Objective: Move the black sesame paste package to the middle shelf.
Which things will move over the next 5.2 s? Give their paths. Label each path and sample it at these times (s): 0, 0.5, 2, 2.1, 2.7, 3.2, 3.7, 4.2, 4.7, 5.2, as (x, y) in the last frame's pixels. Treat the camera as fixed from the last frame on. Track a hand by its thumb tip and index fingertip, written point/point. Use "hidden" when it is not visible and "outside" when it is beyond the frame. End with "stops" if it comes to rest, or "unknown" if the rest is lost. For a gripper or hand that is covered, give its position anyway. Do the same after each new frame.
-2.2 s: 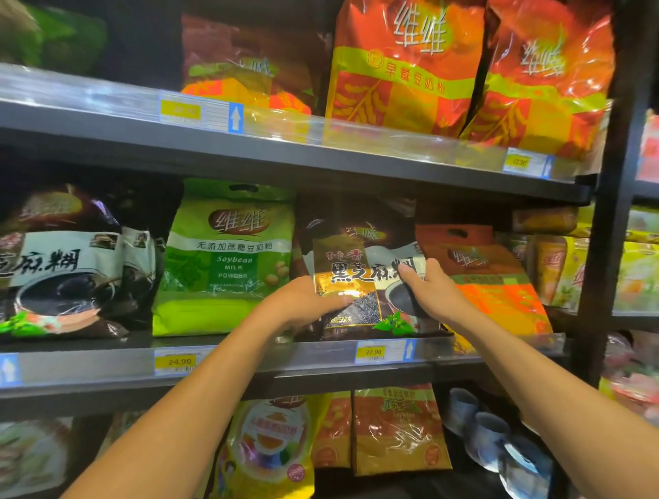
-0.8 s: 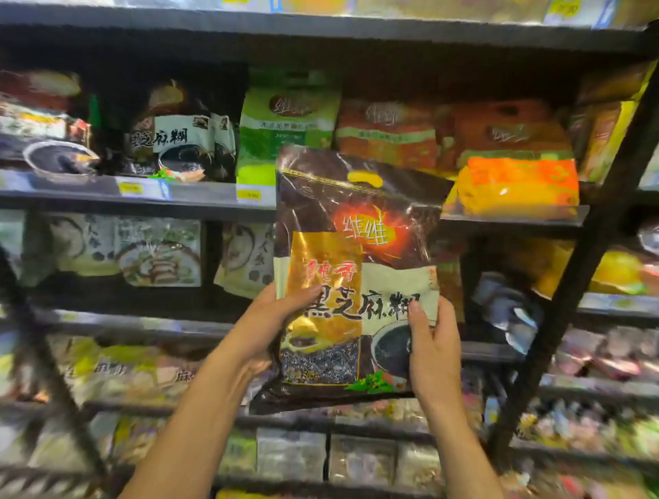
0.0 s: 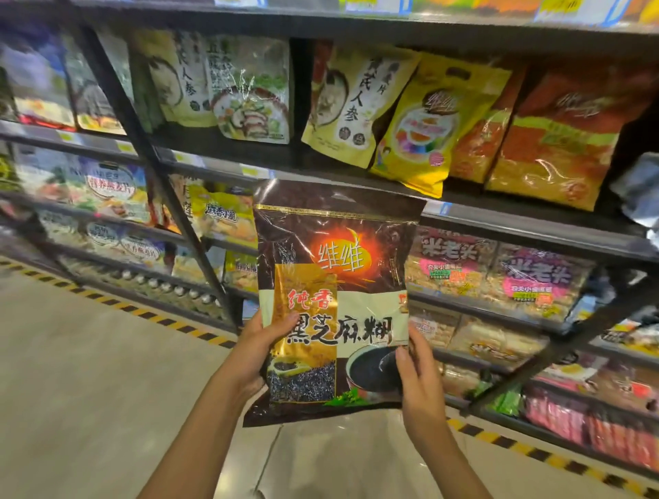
dark brown black sesame paste bag: (335, 307) (279, 296) (201, 94) (202, 64) outside outside outside outside outside outside
left hand: (302, 319)/(298, 307) (240, 304)/(249, 295) (121, 121)/(159, 121) (124, 78)/(158, 85) outside outside outside outside outside outside
right hand: (399, 352)/(401, 326) (315, 321)/(315, 313) (216, 112)/(225, 122) (212, 69)/(225, 86) outside outside outside outside outside outside

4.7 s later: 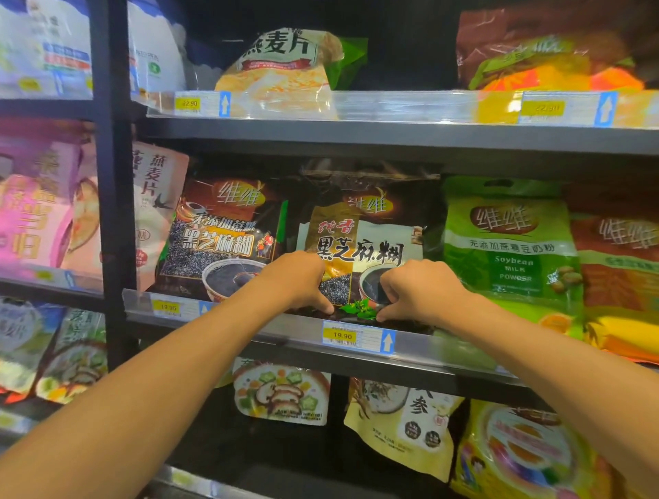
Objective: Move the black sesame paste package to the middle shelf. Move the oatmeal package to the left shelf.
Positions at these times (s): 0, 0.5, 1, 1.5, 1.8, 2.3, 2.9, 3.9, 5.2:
yellow ginseng oatmeal bag: (404, 417) (404, 417) (404, 417) (404, 417) (404, 417) (404, 417) (404, 417) (405, 408) (411, 439)
left hand: (335, 311)/(307, 291) (343, 304)/(309, 293) (344, 298)/(312, 278) (340, 300)/(317, 281) (324, 290)/(311, 295) (273, 349)/(275, 339) outside/(316, 475) (386, 434)/(377, 406) (372, 476)/(359, 442)
right hand: (374, 314)/(399, 294) (366, 313)/(403, 302) (363, 302)/(409, 294) (367, 303)/(409, 315) (384, 292)/(407, 318) (437, 350)/(431, 339) outside (422, 438)/(434, 422) outside/(445, 480)

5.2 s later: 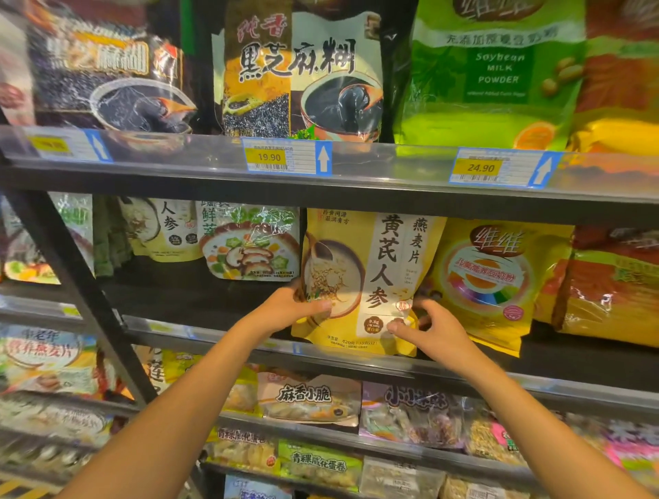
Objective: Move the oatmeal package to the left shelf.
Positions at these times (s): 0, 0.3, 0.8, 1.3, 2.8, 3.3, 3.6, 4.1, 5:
yellow ginseng oatmeal bag: (369, 276) (370, 275) (361, 306) (248, 418) outside outside outside outside outside
left hand: (332, 308)/(322, 285) (338, 298)/(322, 268) (328, 324)/(321, 305) (212, 409)/(215, 382) outside outside outside outside outside/(13, 247)
right hand: (388, 326)/(399, 306) (384, 309)/(399, 298) (381, 335)/(390, 314) (294, 472)/(308, 395) outside outside outside outside (6, 300)/(25, 284)

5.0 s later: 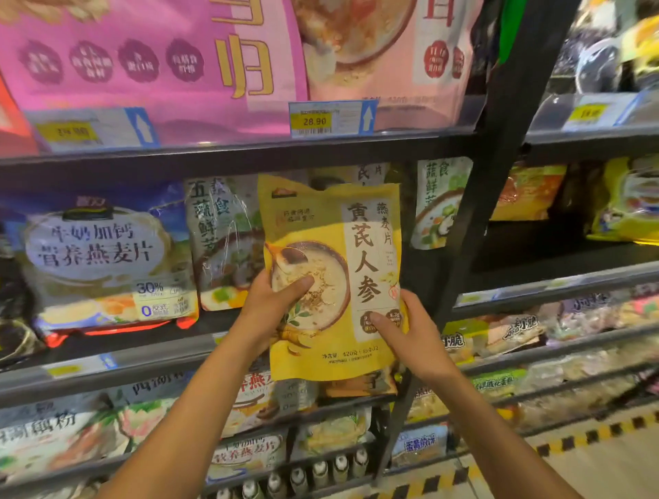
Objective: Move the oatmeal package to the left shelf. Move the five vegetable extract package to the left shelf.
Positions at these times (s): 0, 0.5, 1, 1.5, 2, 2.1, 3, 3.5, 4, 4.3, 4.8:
yellow ginseng oatmeal bag: (333, 276) (354, 233) (369, 229) (357, 226) (357, 222) (357, 223) (356, 216) stops
left hand: (312, 277)/(302, 260) (336, 231)/(333, 242) (364, 225)/(333, 213) (338, 285)/(332, 282) (329, 280)/(324, 264) (329, 279)/(324, 256) (343, 280)/(336, 263) (329, 338)/(309, 292) (309, 461)/(284, 399) outside/(310, 469) outside/(494, 435)
right hand: (371, 312)/(382, 289) (352, 269)/(416, 228) (353, 282)/(414, 238) (345, 277)/(397, 243) (348, 271)/(395, 243) (347, 268)/(395, 230) (350, 262)/(384, 232) (348, 322)/(363, 276) (358, 421)/(369, 358) outside/(408, 429) outside/(603, 424)

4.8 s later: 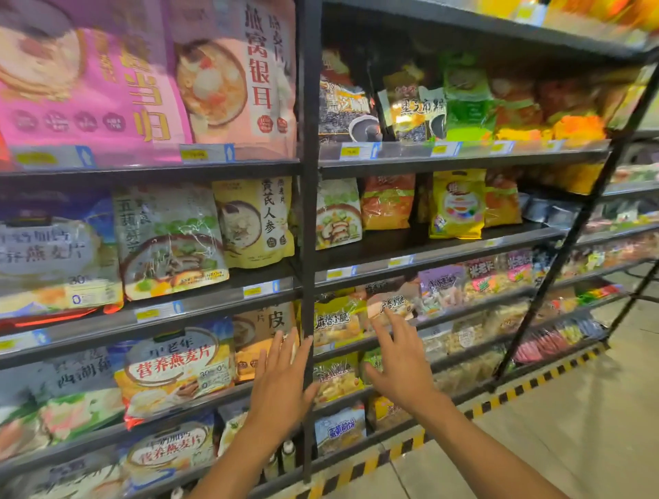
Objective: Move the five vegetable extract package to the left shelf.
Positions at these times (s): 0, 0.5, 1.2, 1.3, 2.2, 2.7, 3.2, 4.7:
green and white five vegetable bag: (338, 212) (338, 212) (338, 212) (338, 212) (337, 223) (352, 229) (360, 225) (424, 312)
left hand: (327, 373)/(314, 329) (405, 291)/(390, 257) (363, 249)/(340, 246) (359, 244)/(338, 252) (341, 245)/(314, 237) (346, 248)/(322, 249) (358, 237)/(332, 241) (433, 343)/(391, 337)
right hand: (366, 360)/(376, 317) (441, 290)/(445, 259) (397, 245)/(399, 224) (387, 241)/(391, 228) (367, 237)/(368, 223) (382, 240)/(381, 234) (388, 231)/(389, 233) (454, 297)/(440, 298)

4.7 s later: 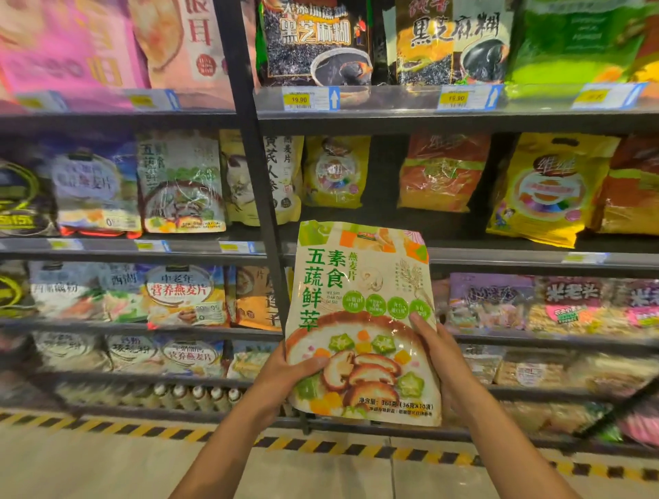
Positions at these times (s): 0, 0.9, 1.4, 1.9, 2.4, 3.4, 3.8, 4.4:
green and white five vegetable bag: (364, 322) (109, 352) (13, 338) (67, 270) (112, 211) (149, 187) (152, 186) (159, 187)
left hand: (330, 363)/(314, 337) (78, 402)/(100, 370) outside/(21, 365) (53, 300)/(62, 288) (104, 234)/(109, 227) (146, 221)/(144, 211) (146, 231)/(136, 227) (154, 222)/(141, 220)
right hand: (411, 316)/(407, 312) (182, 331)/(205, 321) (102, 316)/(117, 310) (126, 259)/(147, 257) (164, 202)/(172, 203) (191, 197)/(198, 204) (179, 234)/(211, 221) (188, 228)/(213, 220)

